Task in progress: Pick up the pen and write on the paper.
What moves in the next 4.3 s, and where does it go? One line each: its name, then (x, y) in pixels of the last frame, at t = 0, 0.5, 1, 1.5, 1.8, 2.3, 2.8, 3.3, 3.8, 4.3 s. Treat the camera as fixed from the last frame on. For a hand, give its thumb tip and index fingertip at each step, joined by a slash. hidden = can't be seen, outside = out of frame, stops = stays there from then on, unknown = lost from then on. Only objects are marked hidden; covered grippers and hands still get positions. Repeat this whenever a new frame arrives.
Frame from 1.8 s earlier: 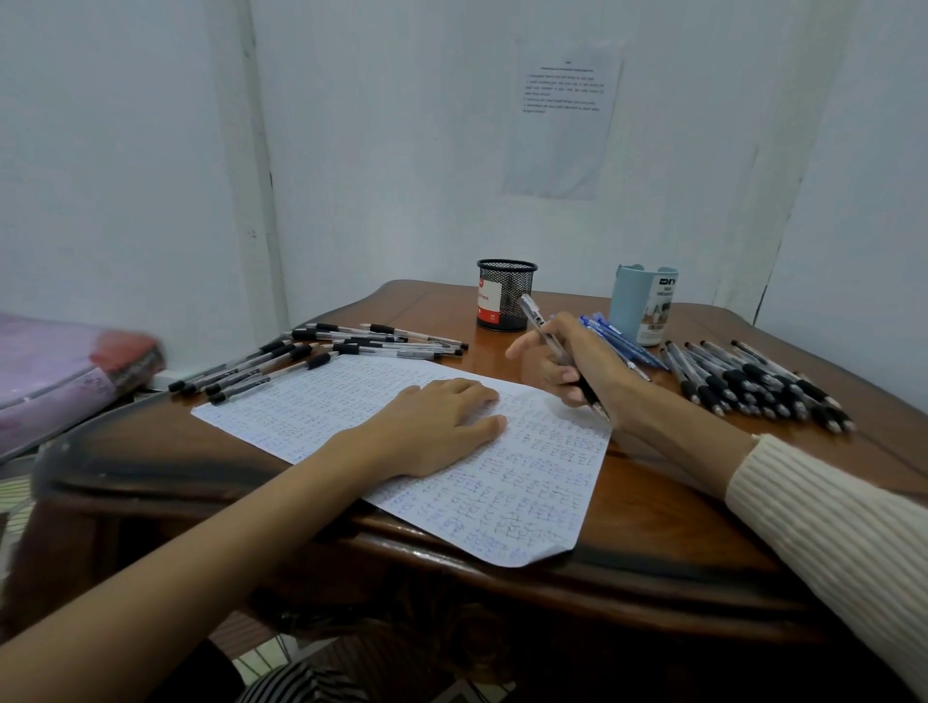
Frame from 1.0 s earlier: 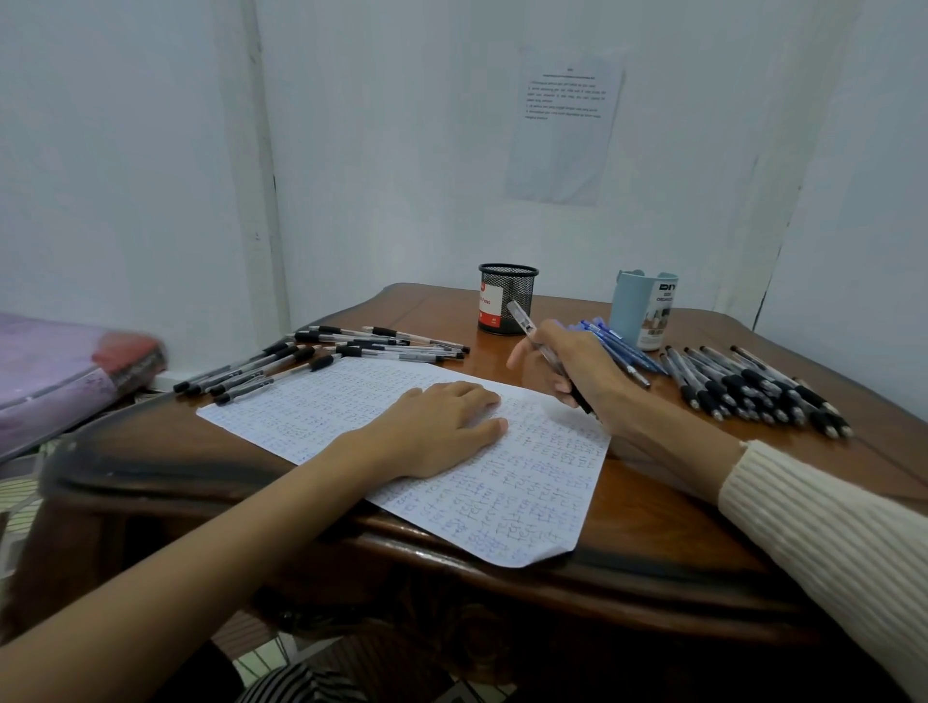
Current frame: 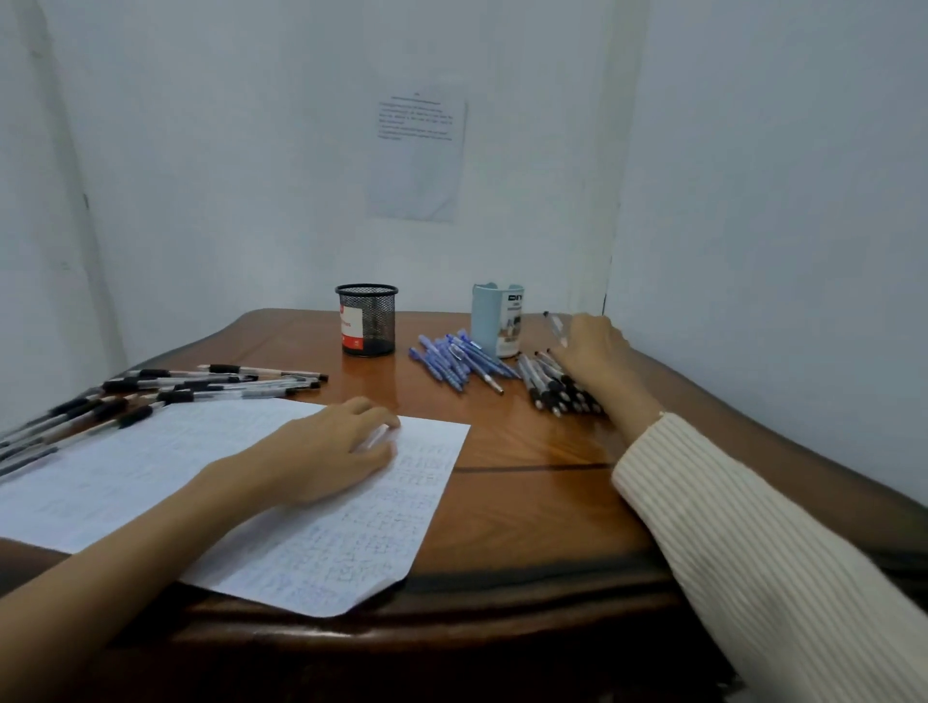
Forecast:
clear pen with black grip: (222, 394) (222, 394) (222, 394) (283, 361) (444, 335) (474, 367) (481, 355) (453, 353) (437, 353) (433, 358)
left hand: (404, 438)/(411, 416) (343, 433)/(350, 409) (230, 433)/(230, 413) (244, 436)/(272, 421) (341, 437)/(347, 419) (379, 444)/(382, 423) (368, 443)/(374, 420) stops
right hand: (563, 342)/(570, 345) (464, 338)/(457, 331) (257, 401)/(259, 394) (310, 335)/(310, 328) (448, 276)/(434, 282) (475, 303)/(464, 305) (479, 330)/(454, 331) (427, 346)/(441, 343) (384, 381)/(407, 401) (388, 393)/(405, 407)

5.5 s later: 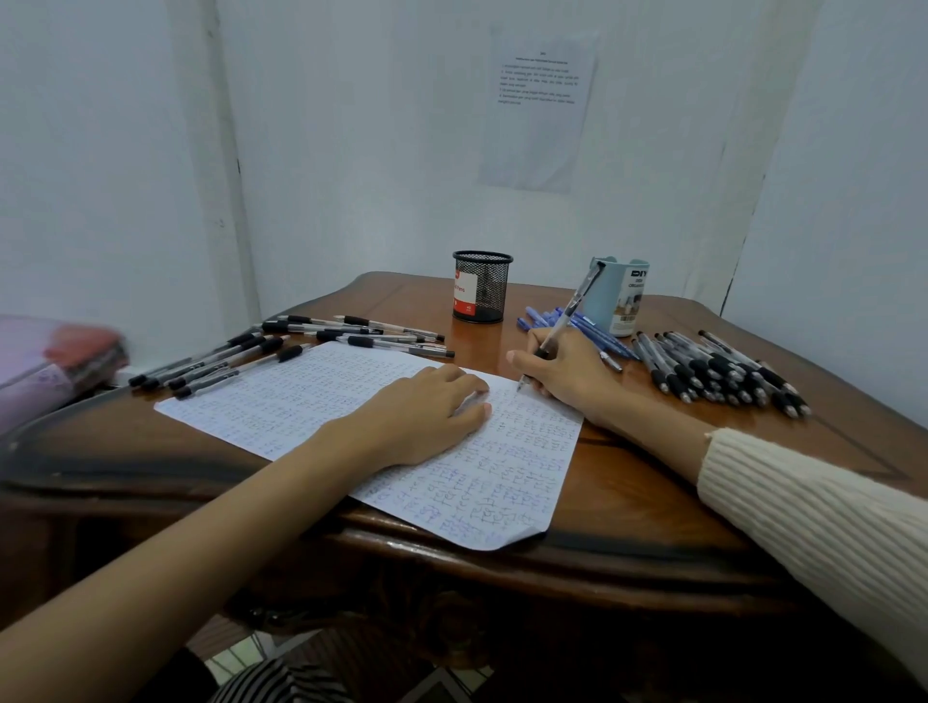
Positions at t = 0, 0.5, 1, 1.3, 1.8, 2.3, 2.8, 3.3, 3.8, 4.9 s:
clear pen with black grip: (563, 323) (573, 340) (551, 361) (595, 329) (682, 332) hidden hidden hidden hidden hidden
clear pen with black grip: (400, 346) (400, 346) (400, 346) (400, 346) (400, 346) (385, 346) (538, 318) (570, 342) (578, 329) (530, 312)
left hand: (493, 401)/(494, 381) (494, 401)/(495, 381) (493, 402)/(495, 382) (494, 400)/(497, 380) (493, 400)/(496, 384) (403, 386)/(402, 370) (421, 385)/(428, 379) (484, 403)/(486, 375) (491, 382)/(470, 380) (479, 367)/(491, 350)
right hand: (509, 349)/(528, 369) (542, 295)/(542, 320) (525, 315)/(509, 348) (575, 315)/(575, 324) (679, 323)/(692, 330) (414, 354)/(426, 347) (546, 271)/(539, 277) (541, 330)/(561, 287) (546, 298)/(560, 289) (475, 329)/(509, 352)

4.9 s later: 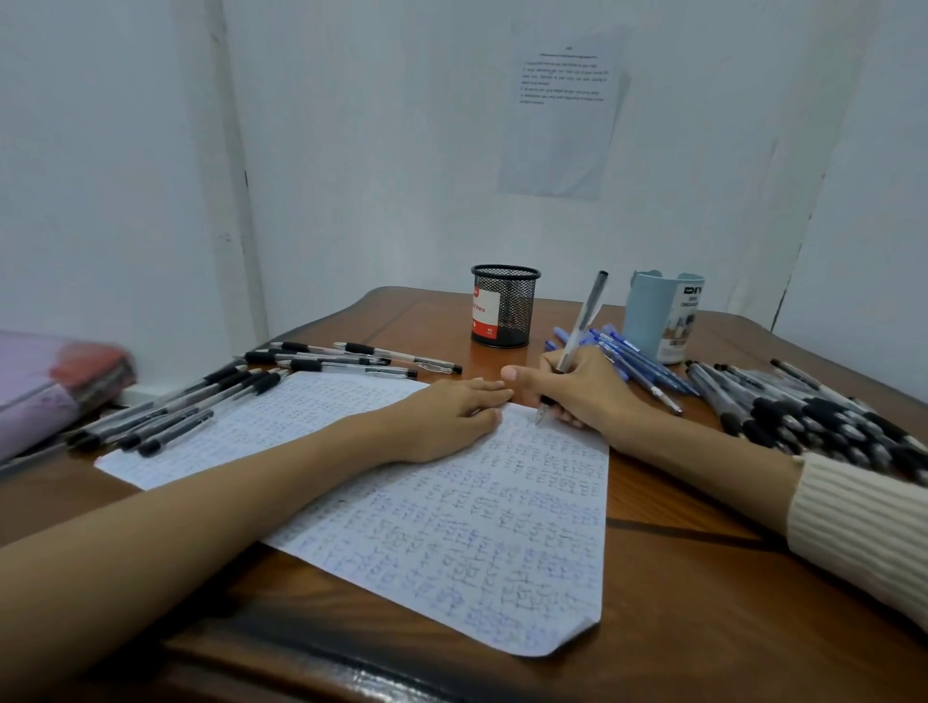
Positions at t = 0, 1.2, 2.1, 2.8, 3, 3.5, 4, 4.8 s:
clear pen with black grip: (573, 345) (578, 341) (577, 369) (574, 376) (643, 358) hidden hidden hidden
clear pen with black grip: (399, 357) (399, 357) (399, 357) (399, 357) (399, 357) (399, 357) (399, 357) (516, 331)
left hand: (505, 409)/(518, 385) (504, 409)/(519, 388) (497, 404)/(513, 385) (499, 403)/(517, 385) (498, 405)/(516, 387) (496, 402)/(517, 382) (417, 382)/(412, 361) (425, 382)/(413, 356)
right hand: (500, 363)/(544, 392) (530, 369)/(548, 394) (539, 332)/(539, 339) (526, 354)/(547, 361) (599, 342)/(615, 351) (757, 352)/(785, 368) (524, 332)/(516, 327) (543, 289)/(541, 299)

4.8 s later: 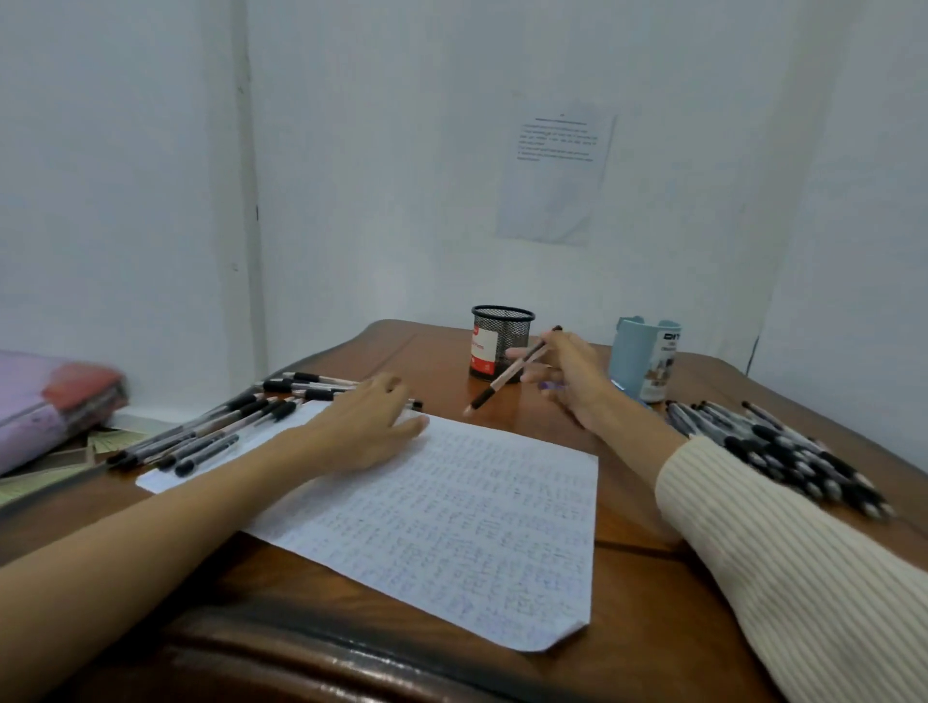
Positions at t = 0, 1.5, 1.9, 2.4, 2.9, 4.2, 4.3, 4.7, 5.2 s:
clear pen with black grip: (513, 370) (615, 391) (589, 397) (595, 395) (595, 395) (593, 427) (590, 430) (648, 396) (730, 412)
left hand: (430, 414)/(417, 389) (519, 461)/(516, 426) (520, 461)/(515, 424) (521, 462)/(516, 424) (519, 461)/(516, 424) (519, 461)/(516, 424) (519, 461)/(516, 424) (529, 461)/(532, 432) (538, 460)/(541, 442)
right hand: (538, 332)/(536, 342) (545, 384)/(568, 414) (528, 396)/(560, 426) (544, 401)/(565, 424) (549, 403)/(564, 422) (561, 372)/(545, 405) (556, 384)/(539, 415) (633, 388)/(642, 404) (708, 399)/(725, 407)

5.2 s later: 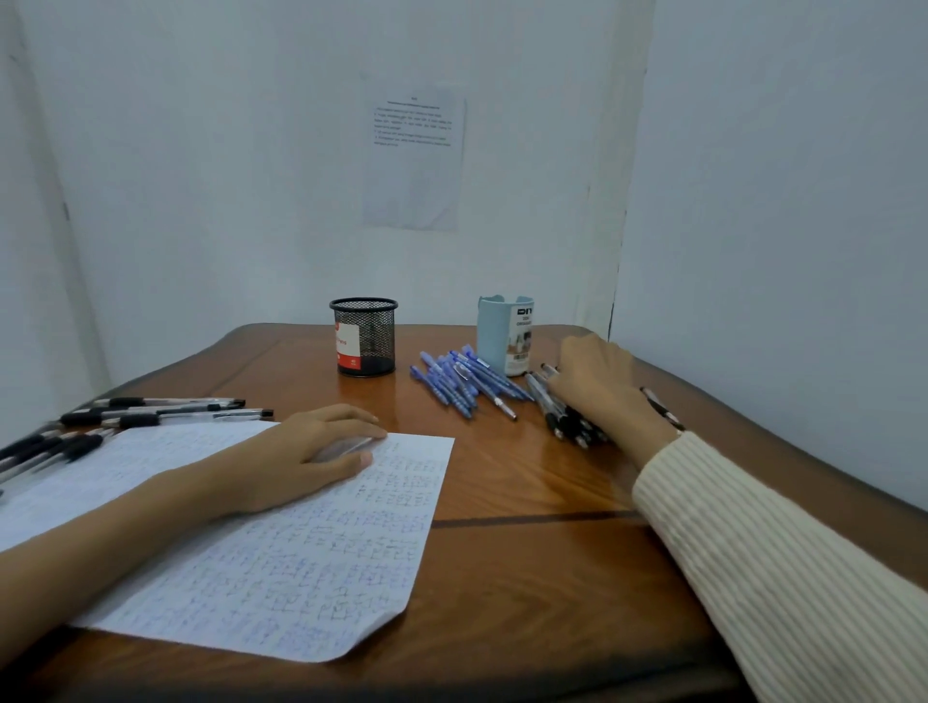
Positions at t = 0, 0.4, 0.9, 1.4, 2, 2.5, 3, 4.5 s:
clear pen with black grip: (194, 417) (194, 417) (165, 420) (304, 369) (423, 421) (444, 372) (408, 375) (407, 376)
left hand: (384, 450)/(398, 431) (237, 439)/(249, 401) (155, 454)/(170, 430) (179, 452)/(198, 435) (373, 449)/(385, 422) (357, 457)/(376, 422) stops
right hand: (551, 365)/(566, 371) (371, 367)/(365, 366) (252, 416)/(257, 410) (368, 317)/(364, 330) (417, 370)/(420, 360) (438, 361)/(450, 357) (374, 394)/(408, 418) (389, 397)/(406, 418)

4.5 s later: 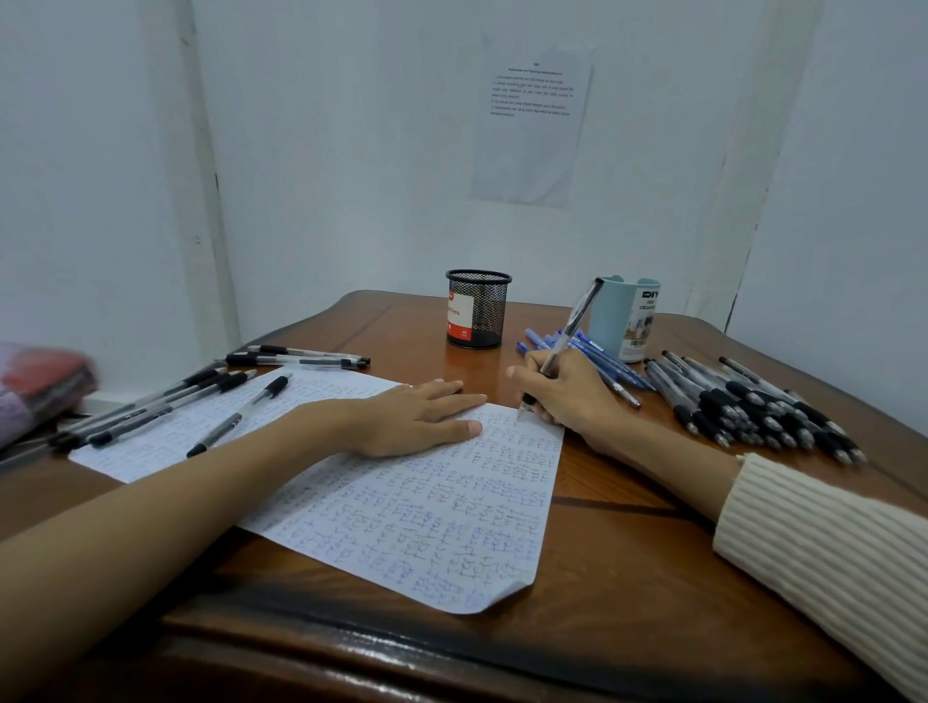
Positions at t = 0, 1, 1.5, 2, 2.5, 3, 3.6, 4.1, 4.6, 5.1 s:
clear pen with black grip: (560, 348) (552, 395) (658, 322) hidden hidden hidden hidden hidden hidden hidden
clear pen with black grip: (239, 416) (239, 416) (239, 416) (239, 416) (239, 416) (229, 420) (472, 317) (563, 341) (583, 366) (564, 427)
left hand: (479, 425)/(491, 392) (480, 425)/(494, 391) (507, 417)/(525, 396) (587, 422)/(596, 404) (317, 349)/(332, 334) (202, 404)/(226, 377) (341, 371)/(356, 337) (493, 412)/(501, 391) stops
right hand: (511, 370)/(531, 392) (528, 331)/(507, 380) (647, 335)/(649, 334) (696, 354)/(703, 351) (470, 345)/(453, 345) (256, 397)/(208, 400) (463, 319)/(464, 242) (559, 317)/(573, 270) (564, 340)/(582, 342) (533, 416)/(538, 401)

